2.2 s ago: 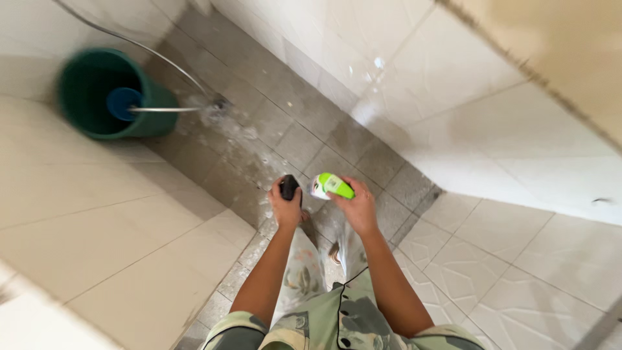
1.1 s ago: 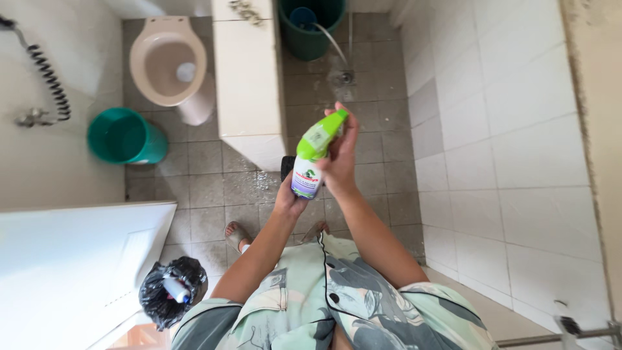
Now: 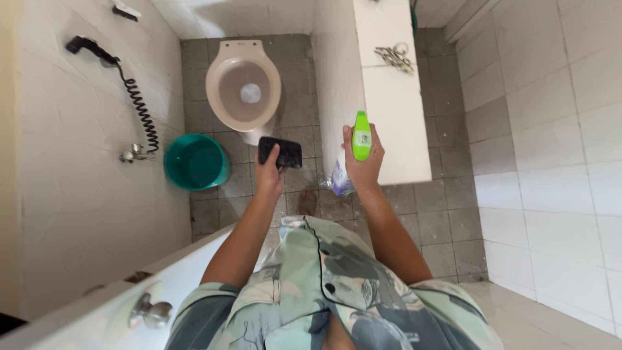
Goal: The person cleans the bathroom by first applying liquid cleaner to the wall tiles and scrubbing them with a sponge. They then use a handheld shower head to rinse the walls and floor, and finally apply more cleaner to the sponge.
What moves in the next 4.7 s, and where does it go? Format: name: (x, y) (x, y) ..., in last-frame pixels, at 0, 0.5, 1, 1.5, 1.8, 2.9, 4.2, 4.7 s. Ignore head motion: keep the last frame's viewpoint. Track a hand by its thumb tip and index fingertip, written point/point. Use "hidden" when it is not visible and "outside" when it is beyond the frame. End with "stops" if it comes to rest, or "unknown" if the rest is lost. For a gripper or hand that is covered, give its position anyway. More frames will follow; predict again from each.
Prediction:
white and purple spray bottle with green trigger: (351, 158) (307, 58) outside (276, 22) (294, 110) (273, 73) (285, 146) (272, 62)
black scrub sponge with handle: (280, 153) (237, 81) outside (248, 17) (278, 56) (238, 57) (250, 73) (235, 45)
left hand: (276, 148)/(267, 143) (231, 74)/(224, 72) outside (245, 6)/(246, 7) (278, 45)/(280, 47) (236, 47)/(236, 46) (248, 64)/(249, 63) (232, 34)/(233, 34)
right hand: (345, 127)/(349, 132) (292, 21)/(307, 20) outside outside (297, 83)/(307, 95) (261, 53)/(280, 57) (280, 131)/(295, 143) (259, 44)/(279, 47)

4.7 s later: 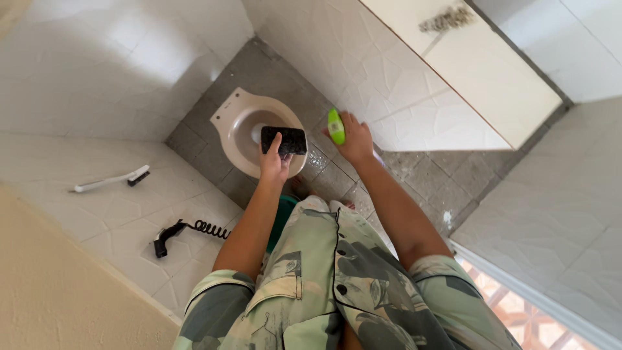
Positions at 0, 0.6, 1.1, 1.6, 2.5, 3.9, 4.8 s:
white and purple spray bottle with green trigger: (338, 131) (304, 86) (382, 142) (429, 191) (398, 67) (525, 62) (525, 62)
black scrub sponge with handle: (284, 141) (243, 125) (303, 116) (365, 149) (303, 90) (463, 121) (458, 113)
left hand: (279, 136)/(268, 131) (236, 119)/(229, 118) (299, 111)/(292, 106) (365, 143)/(354, 138) (302, 80)/(299, 78) (439, 126)/(438, 107) (405, 119)/(408, 113)
right hand: (323, 131)/(338, 116) (288, 83)/(304, 71) (375, 136)/(385, 128) (425, 191)/(431, 182) (401, 30)/(415, 17) (459, 130)/(471, 111) (448, 129)/(441, 112)

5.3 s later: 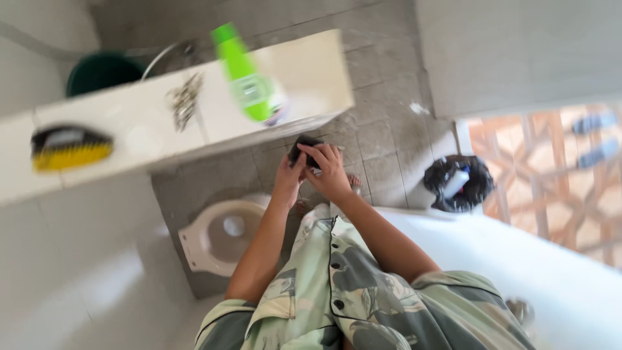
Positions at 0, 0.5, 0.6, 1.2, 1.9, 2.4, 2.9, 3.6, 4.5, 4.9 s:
black scrub sponge with handle: (305, 151) (380, 168) (377, 169) (291, 131) (314, 127) (311, 124) (320, 127) (287, 143) (307, 139) (290, 143)
left hand: (302, 156)/(302, 151) (374, 163)/(369, 163) (374, 169)/(369, 165) (245, 176)/(244, 166) (260, 150)/(262, 142) (248, 149)/(252, 144) (277, 162)/(278, 156) (272, 151)/(272, 145) (290, 148)/(291, 144) (278, 152)/(278, 147)
right hand: (307, 172)/(302, 149) (396, 196)/(421, 176) (375, 186)/(391, 159) (317, 124)/(310, 125) (335, 118)/(324, 118) (306, 125)/(327, 122) (308, 136)/(328, 127) (295, 148)/(281, 151) (315, 140)/(301, 144) (296, 148)/(283, 149)

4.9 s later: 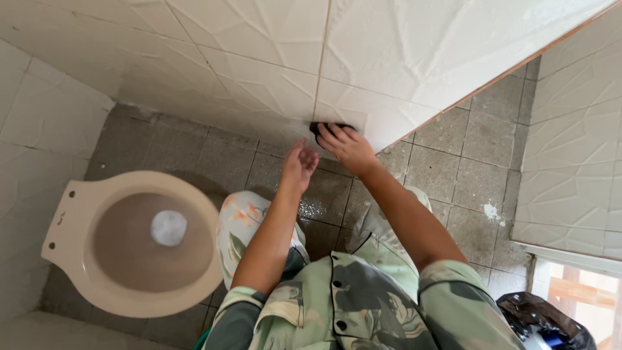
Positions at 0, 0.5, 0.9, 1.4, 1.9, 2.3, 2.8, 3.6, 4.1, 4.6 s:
black scrub sponge with handle: (331, 131) (376, 128) (376, 134) (309, 133) (306, 146) (310, 153) (304, 152) (294, 141) (272, 135) (269, 142)
left hand: (300, 145)/(303, 139) (304, 147)/(308, 144) (315, 152)/(319, 149) (265, 142)/(263, 136) (256, 144)/(254, 136) (255, 144)/(253, 136) (251, 141)/(250, 133) (218, 151)/(213, 143) (201, 149)/(196, 146) (204, 153)/(200, 147)
right hand: (335, 145)/(316, 133) (374, 142)/(363, 134) (379, 150)/(363, 140) (314, 146)/(299, 135) (310, 163)/(304, 158) (305, 165)/(298, 159) (300, 167)/(293, 158) (300, 151)/(291, 144) (272, 151)/(265, 144) (277, 156)/(270, 151)

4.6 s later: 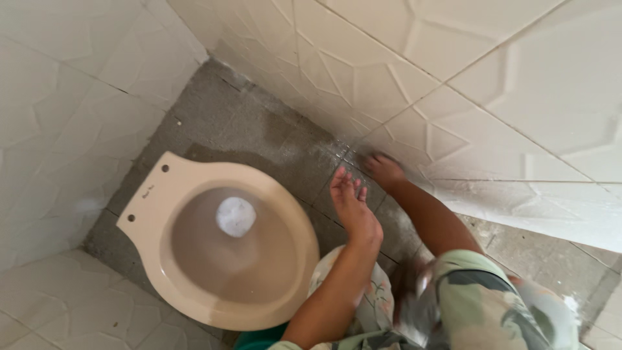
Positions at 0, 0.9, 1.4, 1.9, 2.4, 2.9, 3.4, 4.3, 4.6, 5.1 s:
black scrub sponge with handle: (377, 159) (345, 140) (343, 140) (373, 138) (444, 148) (532, 175) (578, 160) outside hidden hidden
left hand: (349, 183)/(343, 172) (323, 169)/(318, 159) (311, 166)/(310, 155) (323, 158)/(322, 146) (348, 157)/(348, 144) (360, 139)/(363, 122) (393, 134)/(389, 109) outside unknown
right hand: (382, 178)/(373, 170) (348, 157)/(341, 149) (348, 158)/(343, 151) (384, 163)/(374, 147) (446, 175)/(426, 151) (521, 189)/(497, 164) (559, 185)/(554, 157) outside unknown

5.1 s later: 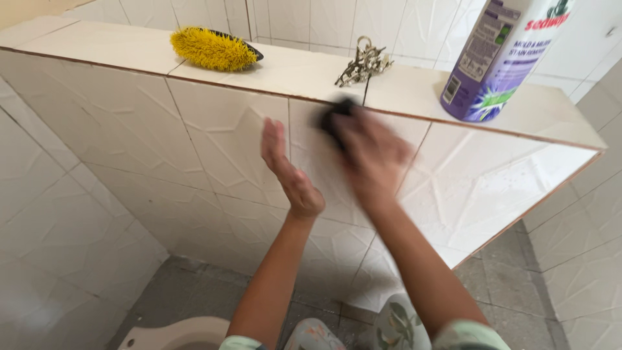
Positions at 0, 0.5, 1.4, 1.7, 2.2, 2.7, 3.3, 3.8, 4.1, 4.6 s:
black scrub sponge with handle: (352, 128) (310, 132) (307, 179) (257, 117) (206, 140) (191, 174) (270, 236) (251, 224) (229, 223) (231, 234)
left hand: (296, 173)/(278, 126) (278, 185)/(267, 142) (251, 205)/(239, 174) (201, 216)/(189, 187) (166, 222)/(155, 192) (155, 224)/(148, 197) (196, 269)/(196, 252) (220, 278)/(220, 263) (232, 273)/(215, 266) (222, 281)/(203, 270)
right hand: (342, 149)/(344, 122) (307, 160)/(304, 130) (317, 194)/(293, 178) (276, 156)/(256, 130) (222, 164)/(200, 145) (207, 186)/(178, 173) (282, 243)/(257, 236) (259, 238)/(240, 231) (241, 234)/(228, 228) (236, 249)/(215, 241)

